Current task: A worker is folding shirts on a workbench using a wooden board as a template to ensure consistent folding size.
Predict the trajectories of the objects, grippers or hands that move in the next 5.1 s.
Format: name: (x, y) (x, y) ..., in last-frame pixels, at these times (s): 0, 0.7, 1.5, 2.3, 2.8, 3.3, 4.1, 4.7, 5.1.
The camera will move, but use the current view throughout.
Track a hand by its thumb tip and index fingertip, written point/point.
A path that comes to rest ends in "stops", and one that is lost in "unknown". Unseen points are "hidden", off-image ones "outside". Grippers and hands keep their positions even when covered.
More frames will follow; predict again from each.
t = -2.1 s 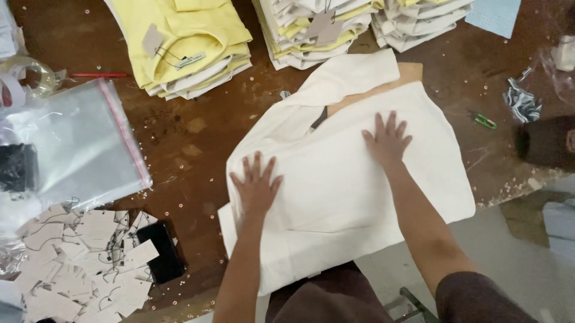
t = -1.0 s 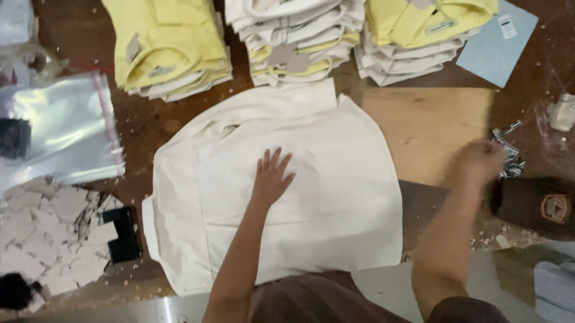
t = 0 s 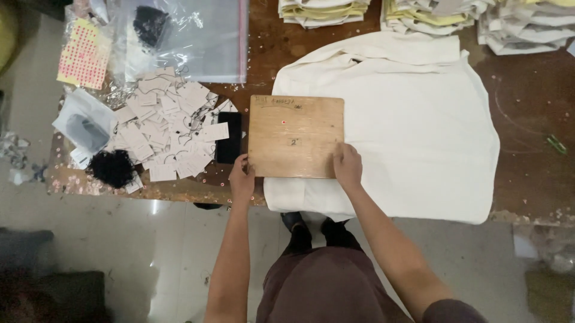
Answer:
cream long-sleeved collared shirt: (382, 135) (381, 139) (394, 130) (398, 122) (396, 118) (377, 126) (387, 144) (390, 144) (374, 146)
wooden folding board: (296, 136) (261, 139) stops
left hand: (253, 168)/(246, 157) (296, 214)/(289, 206) (291, 143)/(275, 126) (319, 158)/(324, 154) (316, 152)/(312, 141) (328, 62)/(311, 43) (303, 134)/(303, 131) (296, 138)/(306, 144) (317, 145)/(307, 135)
right hand: (338, 153)/(341, 144) (406, 219)/(391, 212) (439, 176)/(442, 170) (340, 184)/(338, 161) (479, 134)/(488, 123) (457, 54)/(465, 48) (440, 98)/(444, 78) (410, 219)/(411, 209) (330, 81)/(330, 55)

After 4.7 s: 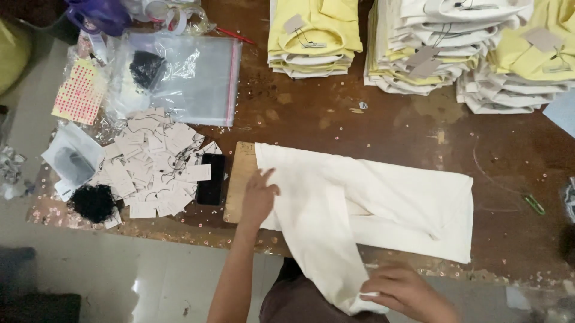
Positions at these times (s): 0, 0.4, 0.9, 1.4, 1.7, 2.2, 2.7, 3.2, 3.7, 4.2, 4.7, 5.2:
cream long-sleeved collared shirt: (359, 205) (344, 203) (353, 197) (368, 200) (360, 205) (356, 208) (318, 203) (278, 196) (271, 187) (315, 207) (316, 198) (325, 199)
wooden folding board: (241, 182) (241, 182) (241, 182) (241, 182) (241, 182) (241, 182) (241, 182) (241, 182) (270, 178) (356, 243) (357, 181) (460, 181)
left hand: (267, 192)/(277, 198) (284, 204)/(278, 190) (354, 241)/(358, 234) (463, 263)/(456, 234) (461, 257)/(463, 236) (413, 246)/(401, 244) (368, 236)/(372, 234) (237, 228)/(239, 228) (252, 237)/(251, 239) (326, 263)/(324, 258) (333, 250)/(323, 248) (377, 241)/(370, 224)
right hand: (361, 301)/(361, 292) (303, 141)/(303, 117) (351, 189)/(350, 170) (469, 194)/(472, 177) (448, 187)/(449, 180) (445, 211)/(430, 207) (359, 196)/(348, 194) (256, 160)/(251, 156) (298, 152)/(292, 133) (350, 198)/(335, 193) (359, 215)/(360, 217) (479, 204)/(476, 209)

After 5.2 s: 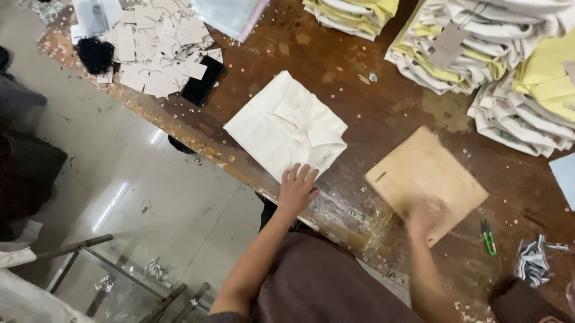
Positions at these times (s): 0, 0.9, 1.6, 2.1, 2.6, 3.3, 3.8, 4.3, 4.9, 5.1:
cream long-sleeved collared shirt: (286, 127) (274, 103) (263, 80) (278, 93) (280, 99) (287, 111) (284, 115) (286, 116) (284, 110) (285, 110)
wooden folding board: (427, 184) (442, 188) stops
paper hang tag with black string: hidden hidden hidden hidden (296, 169) hidden hidden (301, 116) (309, 94) (311, 94)
left hand: (317, 191)/(317, 170) (260, 166)/(271, 156) (200, 27)/(193, 12) (218, 52)/(223, 53) (284, 163)/(290, 154) (293, 159)/(290, 158) (292, 156)/(295, 157) (286, 135)/(288, 136) (293, 155)/(304, 146) (293, 155)/(304, 144)
right hand: (425, 198)/(421, 205) (266, 133)/(268, 117) (249, 111)/(258, 96) (275, 122)/(288, 105) (366, 171)/(359, 174) (304, 166)/(302, 169) (298, 167)/(297, 164) (301, 178)/(299, 175) (299, 164)/(301, 162) (299, 163)/(300, 161)

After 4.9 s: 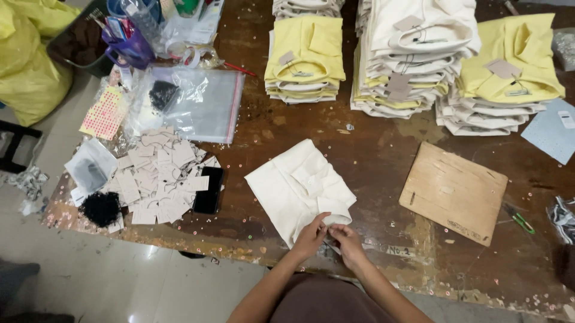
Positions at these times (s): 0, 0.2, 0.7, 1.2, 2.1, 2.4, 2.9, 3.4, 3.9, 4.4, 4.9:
cream long-sleeved collared shirt: (301, 191) (302, 191) (302, 190) (301, 188) (388, 205) (553, 87) (527, 42) (515, 67) stops
paper hang tag with black string: (312, 167) (314, 166) (314, 163) (313, 161) (372, 210) (506, 115) (501, 69) (497, 65) stops
left hand: (326, 227)/(330, 214) (326, 227)/(330, 213) (330, 224)/(329, 214) (312, 227)/(309, 211) (387, 212)/(374, 198) (556, 102)/(502, 89) (519, 66)/(502, 59) (434, 256)/(444, 242) outside outside outside
right hand: (331, 230)/(331, 227) (331, 230)/(330, 227) (329, 230)/(329, 226) (335, 250)/(337, 247) (410, 201)/(413, 195) outside outside/(572, 70) (445, 267)/(451, 261) outside outside outside

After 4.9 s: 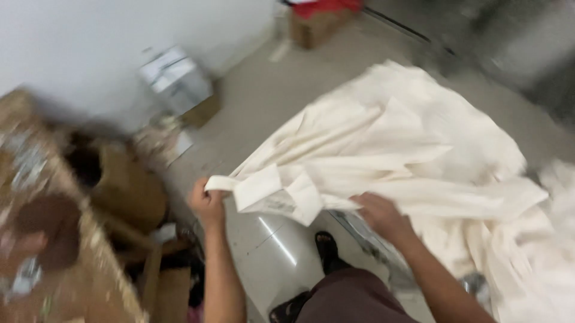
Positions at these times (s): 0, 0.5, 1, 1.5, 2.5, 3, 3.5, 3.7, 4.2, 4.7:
cream long-sleeved collared shirt: (368, 157) outside outside outside outside outside outside outside outside outside
left hand: (214, 182)/(214, 185) outside outside outside outside outside outside outside outside outside
right hand: (355, 206)/(353, 199) (227, 277)/(223, 275) (72, 258)/(75, 249) outside outside outside unknown

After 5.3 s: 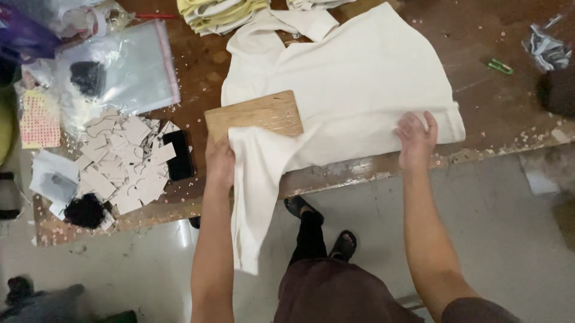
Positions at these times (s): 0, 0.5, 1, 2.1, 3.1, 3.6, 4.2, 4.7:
cream long-sleeved collared shirt: (341, 99) (332, 98) (329, 97) (340, 110) (330, 111) (335, 117) (333, 127) (331, 128)
left hand: (229, 145)/(211, 140) (271, 190)/(259, 193) (284, 153)/(280, 144) (246, 90)/(241, 89) (248, 128)/(251, 139) (255, 146)/(247, 138) (332, 126)/(321, 115) (459, 140)/(444, 112)
right hand: (411, 130)/(421, 124) (377, 146)/(386, 134) (333, 70)/(323, 51) (409, 72)/(404, 63) (365, 142)/(372, 126) (254, 100)/(256, 89) (403, 76)/(405, 63) (426, 70)/(418, 58)

